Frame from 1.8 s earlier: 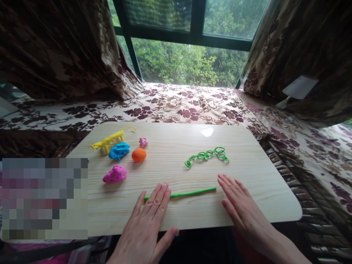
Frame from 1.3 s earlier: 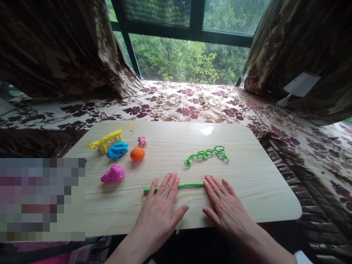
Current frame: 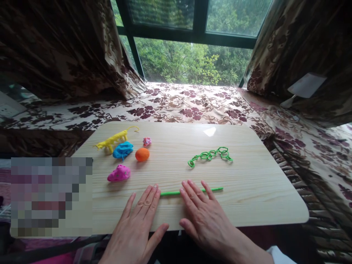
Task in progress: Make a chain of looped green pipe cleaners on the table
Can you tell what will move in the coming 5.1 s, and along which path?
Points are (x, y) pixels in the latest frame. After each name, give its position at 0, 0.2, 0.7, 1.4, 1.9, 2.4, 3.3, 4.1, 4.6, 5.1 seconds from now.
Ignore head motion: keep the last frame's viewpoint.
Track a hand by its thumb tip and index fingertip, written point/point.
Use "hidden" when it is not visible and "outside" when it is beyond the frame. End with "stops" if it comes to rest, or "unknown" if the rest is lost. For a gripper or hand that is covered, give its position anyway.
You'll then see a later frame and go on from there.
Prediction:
long green clay rope: (184, 192) (182, 195) (179, 190) (174, 198) (174, 197) (173, 188) (187, 186) (189, 182) (187, 189) (191, 195)
left hand: (163, 229)/(161, 195) (163, 230)/(163, 197) (161, 219)/(159, 189) (153, 224)/(155, 195) (151, 230)/(153, 199) (150, 223)/(150, 194) (178, 193)/(173, 170) (174, 186)/(170, 166) (147, 194)/(149, 191) (204, 220)/(200, 187)
right hand: (188, 224)/(183, 193) (177, 224)/(174, 193) (180, 217)/(177, 189) (164, 227)/(158, 200) unknown

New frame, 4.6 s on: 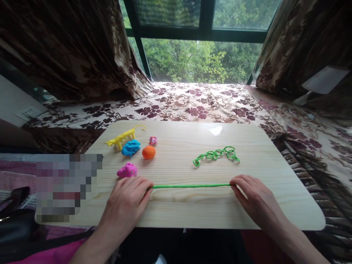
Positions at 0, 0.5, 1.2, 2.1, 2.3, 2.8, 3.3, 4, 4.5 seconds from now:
long green clay rope: (191, 186) (195, 192) (199, 185) (194, 190) (194, 190) (191, 200) (192, 203) (192, 194) (195, 185)
left hand: (153, 189)/(155, 187) (208, 218)/(204, 185) (210, 206)/(201, 176) (202, 201)/(197, 171) (199, 214)/(197, 183) (197, 229)/(198, 194) (195, 233)/(197, 197) (220, 230)/(220, 195) (221, 218)/(217, 186)
right hand: (234, 186)/(231, 186) (238, 198)/(231, 184) (235, 202)/(229, 183) (229, 189)/(226, 169) (212, 210)/(207, 185) (210, 226)/(205, 194) (212, 240)/(205, 202) (226, 222)/(221, 193) (224, 212)/(223, 186)

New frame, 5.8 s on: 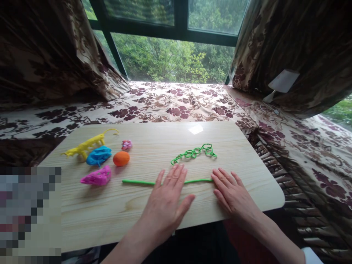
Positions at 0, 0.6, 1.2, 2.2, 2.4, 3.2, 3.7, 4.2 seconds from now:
long green clay rope: (176, 183) (187, 185) (177, 191) (174, 190) (173, 191) (173, 183) (174, 192) (172, 189)
left hand: (189, 195)/(188, 170) (142, 196)/(145, 194) (152, 221)/(152, 190) (149, 221)/(148, 188) (150, 213)/(147, 183) (151, 206)/(144, 178) (148, 219)/(143, 187) (149, 211)/(139, 181)
right hand: (215, 189)/(210, 175) (233, 185)/(230, 180) (153, 224)/(149, 198) (158, 221)/(156, 192) (159, 217)/(157, 189) unknown

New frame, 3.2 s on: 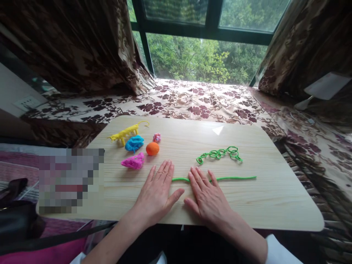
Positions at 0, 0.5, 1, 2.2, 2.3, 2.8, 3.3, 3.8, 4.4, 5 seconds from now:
long green clay rope: (202, 180) (204, 189) (202, 185) (207, 192) (206, 190) (207, 181) (205, 187) (208, 184) (210, 187) (211, 191)
left hand: (181, 197)/(176, 170) (179, 208)/(176, 178) (181, 201)/(174, 172) (193, 222)/(190, 189) (192, 218)/(190, 186) (193, 208)/(191, 178) (155, 184)/(160, 180) (166, 180)/(167, 160) (181, 195)/(178, 168) (182, 196)/(178, 169)

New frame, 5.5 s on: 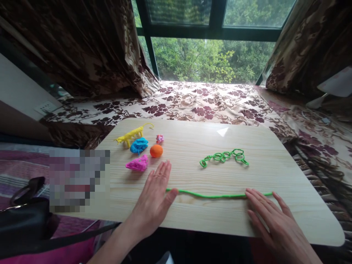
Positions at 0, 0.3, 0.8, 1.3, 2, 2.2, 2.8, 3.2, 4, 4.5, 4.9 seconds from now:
long green clay rope: (216, 197) (214, 196) (214, 188) (214, 193) (212, 195) (211, 197) (211, 195) (212, 196) (215, 194) (216, 200) (214, 205)
large magenta clay figure: (138, 164) (138, 164) (138, 164) (138, 164) (132, 171) (126, 177) (114, 182) (125, 164) (133, 161) stops
left hand: (172, 194)/(169, 168) (180, 201)/(175, 170) (198, 189)/(190, 164) (200, 191)/(192, 165) (158, 188)/(161, 177) (159, 184)/(162, 180) (122, 188)/(124, 173) (136, 176)/(137, 160) (182, 197)/(178, 171) (179, 207)/(174, 177) (180, 208)/(174, 179)
right hand: (251, 215)/(245, 194) (252, 216)/(245, 195) (253, 216)/(245, 195) (251, 218)/(244, 197) (261, 204)/(250, 189) (258, 201)/(254, 195) (256, 203)/(253, 194) (259, 204)/(254, 193) (261, 203)/(258, 192) (265, 208)/(260, 196) (266, 210)/(260, 196)

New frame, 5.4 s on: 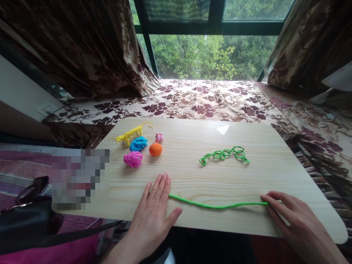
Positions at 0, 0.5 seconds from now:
long green clay rope: (216, 208) (213, 200)
left hand: (181, 208)/(176, 179) (150, 198)/(152, 175)

